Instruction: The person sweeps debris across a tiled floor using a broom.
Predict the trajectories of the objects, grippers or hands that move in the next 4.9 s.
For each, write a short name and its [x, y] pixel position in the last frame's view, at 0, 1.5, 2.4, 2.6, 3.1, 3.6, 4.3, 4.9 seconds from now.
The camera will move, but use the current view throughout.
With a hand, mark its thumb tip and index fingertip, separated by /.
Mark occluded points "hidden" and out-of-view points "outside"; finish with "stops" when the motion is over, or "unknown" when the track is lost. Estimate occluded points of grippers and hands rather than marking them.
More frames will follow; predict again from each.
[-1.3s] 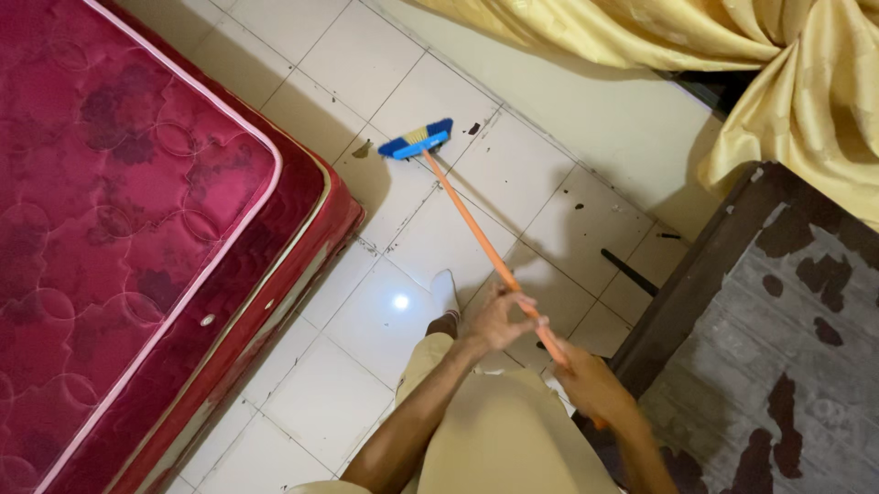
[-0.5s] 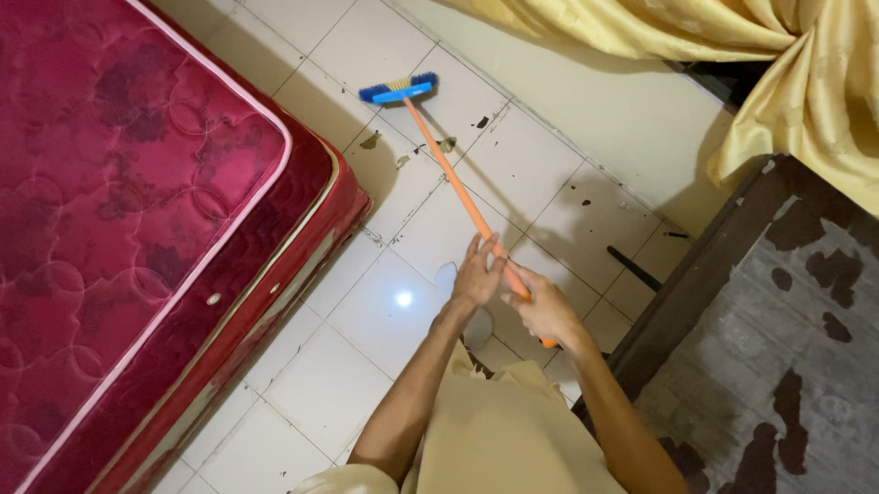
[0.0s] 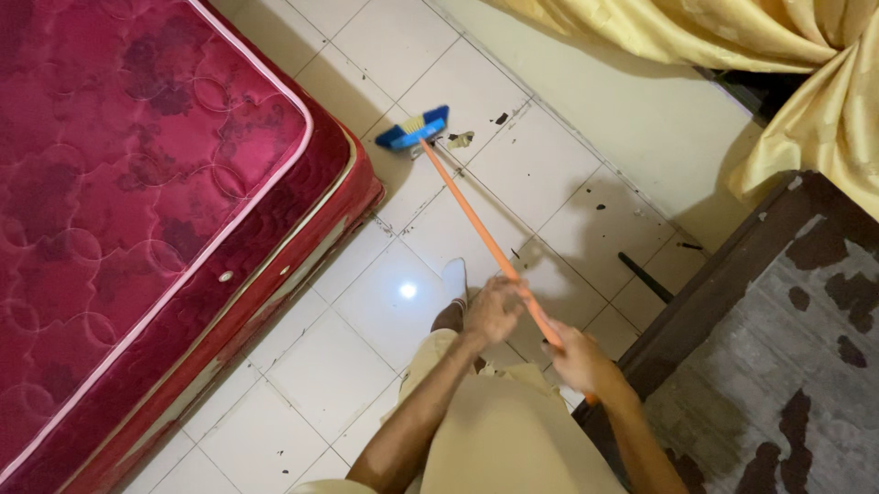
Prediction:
blue broom with orange handle: [477, 224] [445, 256] [440, 235] [435, 249] [434, 274] [461, 207] [493, 277] [509, 374]
left hand: [526, 308]/[527, 293] [499, 330]/[508, 324] [472, 318]/[472, 291] [463, 332]/[469, 313] [459, 366]/[464, 364] [483, 315]/[482, 281] [496, 360]/[509, 350] [523, 451]/[532, 448]
right hand: [549, 350]/[549, 317] [531, 399]/[532, 357] [466, 365]/[474, 323] [461, 384]/[473, 347] [451, 447]/[477, 410] [453, 347]/[477, 317] [495, 427]/[510, 390] outside

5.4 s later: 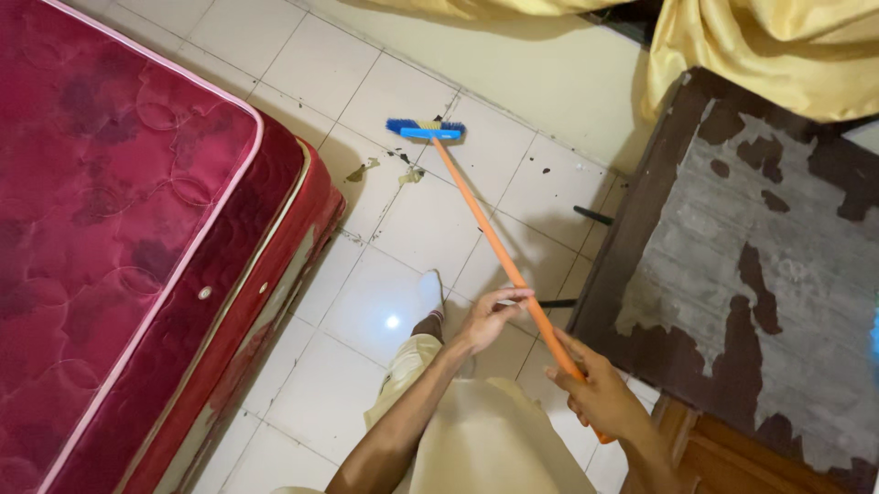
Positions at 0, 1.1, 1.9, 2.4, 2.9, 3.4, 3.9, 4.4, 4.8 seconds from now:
blue broom with orange handle: [490, 236] [358, 18] outside outside outside outside outside outside outside
left hand: [522, 305]/[532, 295] [405, 75]/[411, 63] outside outside outside outside outside outside outside
right hand: [545, 369]/[558, 329] [421, 74]/[431, 62] outside outside outside outside outside outside outside

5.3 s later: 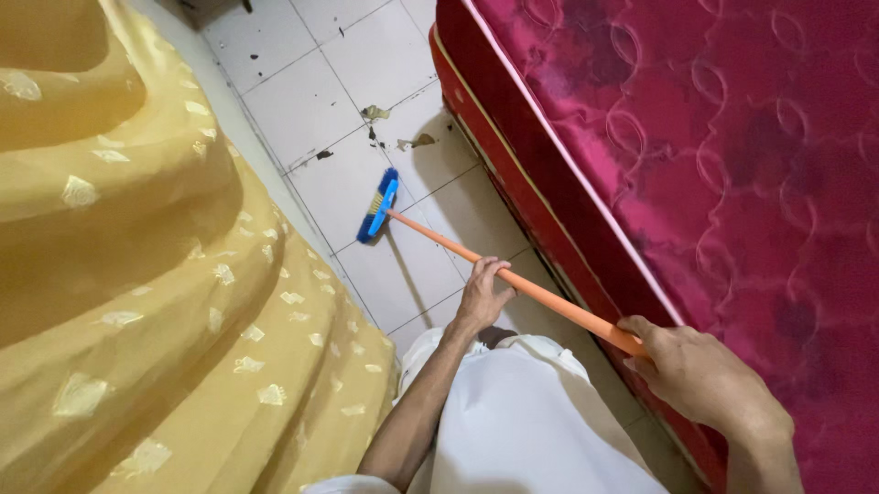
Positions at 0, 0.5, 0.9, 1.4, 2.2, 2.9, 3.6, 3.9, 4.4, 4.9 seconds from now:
blue broom with orange handle: [483, 263] [462, 327] [489, 355] [464, 303] [465, 298] [443, 255] [424, 246] [409, 237] [403, 235] [388, 273]
left hand: [518, 293]/[506, 266] [491, 359]/[494, 340] [508, 388]/[513, 370] [494, 383]/[496, 349] [506, 387]/[492, 358] [469, 343]/[469, 326] [452, 337]/[455, 320] [438, 315]/[445, 313] [428, 318]/[431, 318] [411, 381]/[414, 375]
right hand: [628, 359]/[622, 320] outside/[555, 460] outside [516, 449]/[518, 416] [524, 461]/[527, 425] [480, 373]/[489, 342] [452, 349]/[457, 325] [445, 319]/[437, 309] [443, 305]/[451, 295] [409, 332]/[385, 297]

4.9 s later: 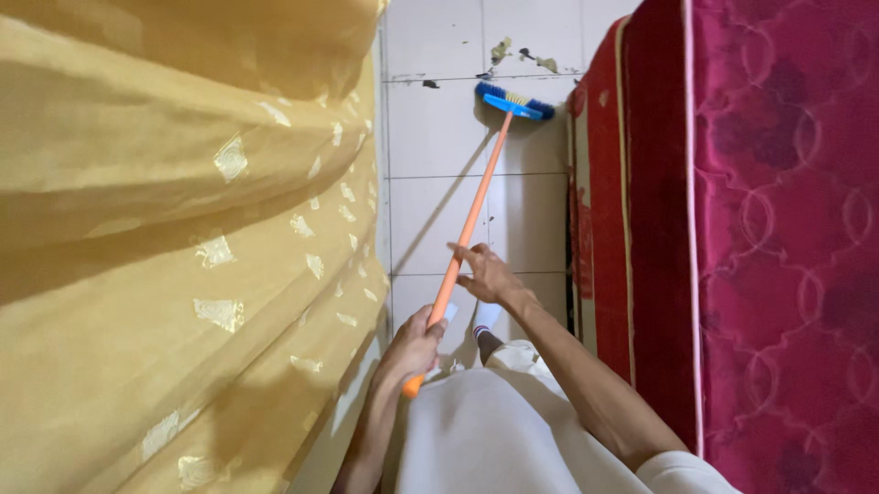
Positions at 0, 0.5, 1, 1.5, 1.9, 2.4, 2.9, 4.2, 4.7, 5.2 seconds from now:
blue broom with orange handle: [472, 217] [468, 207] [491, 176] [439, 219] [390, 239] [411, 212] [425, 203] [471, 121] [464, 125] [463, 83]
left hand: [445, 322]/[446, 319] [446, 312]/[443, 301] [468, 272]/[464, 265] [427, 350]/[431, 339] [394, 359]/[396, 352] [416, 315]/[415, 305] [422, 314]/[425, 312] [476, 204]/[468, 204] [466, 219]/[466, 224] [452, 171]/[448, 173]
right hand: [457, 279]/[453, 236] [453, 294]/[445, 261] [488, 284]/[496, 248] [445, 300]/[435, 252] [404, 320]/[389, 286] [418, 308]/[415, 281] [431, 297]/[434, 264] [481, 212]/[460, 184] [464, 218]/[447, 191] [466, 179]/[470, 151]

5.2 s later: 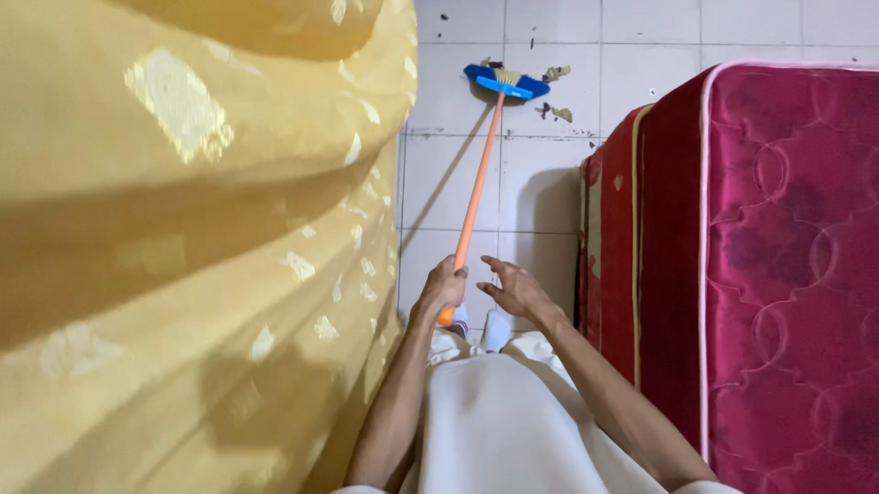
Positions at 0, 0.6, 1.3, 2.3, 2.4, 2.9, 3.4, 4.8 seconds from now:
blue broom with orange handle: [479, 185] [470, 177] [487, 265] [518, 209] [515, 210] [499, 263] [520, 239] [533, 181]
left hand: [464, 268]/[460, 267] [440, 274]/[444, 272] [455, 380]/[455, 365] [494, 280]/[492, 286] [487, 282]/[487, 287] [456, 355]/[460, 350] [492, 314]/[487, 314] [499, 253]/[499, 254]
right hand: [478, 285]/[483, 254] [477, 277]/[492, 251] [476, 344]/[473, 301] [496, 351]/[509, 317] [498, 349]/[513, 318] [484, 342]/[499, 314] [496, 343]/[513, 319] [488, 291]/[497, 271]

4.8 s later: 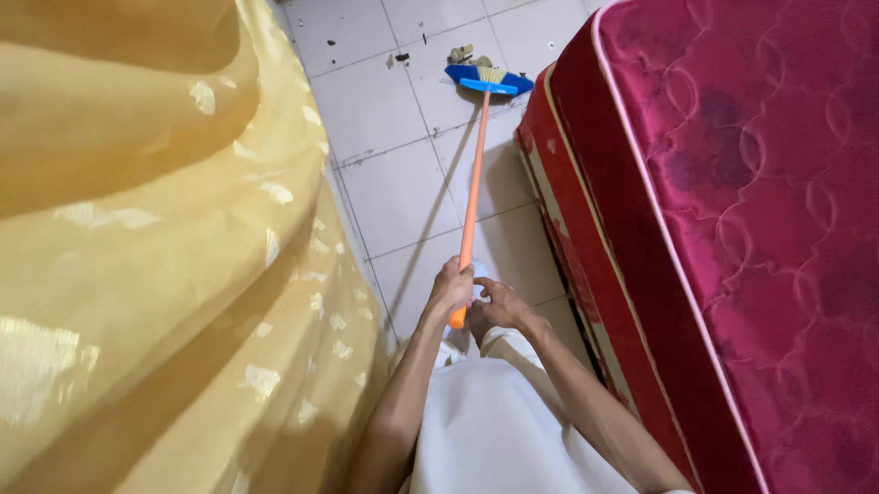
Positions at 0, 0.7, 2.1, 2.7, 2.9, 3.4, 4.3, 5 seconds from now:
blue broom with orange handle: [475, 185] [476, 135] [424, 160] [413, 227] [422, 253] [475, 306] [559, 453] outside
left hand: [470, 265]/[470, 266] [468, 217]/[470, 229] [430, 242]/[432, 247] [427, 321]/[432, 317] [445, 339]/[447, 334] [501, 391]/[504, 387] outside outside
right hand: [473, 304]/[475, 280] [484, 233]/[494, 202] [473, 275]/[478, 239] [447, 307]/[448, 264] [454, 314]/[451, 287] [547, 342]/[538, 340] [551, 484]/[546, 458] outside

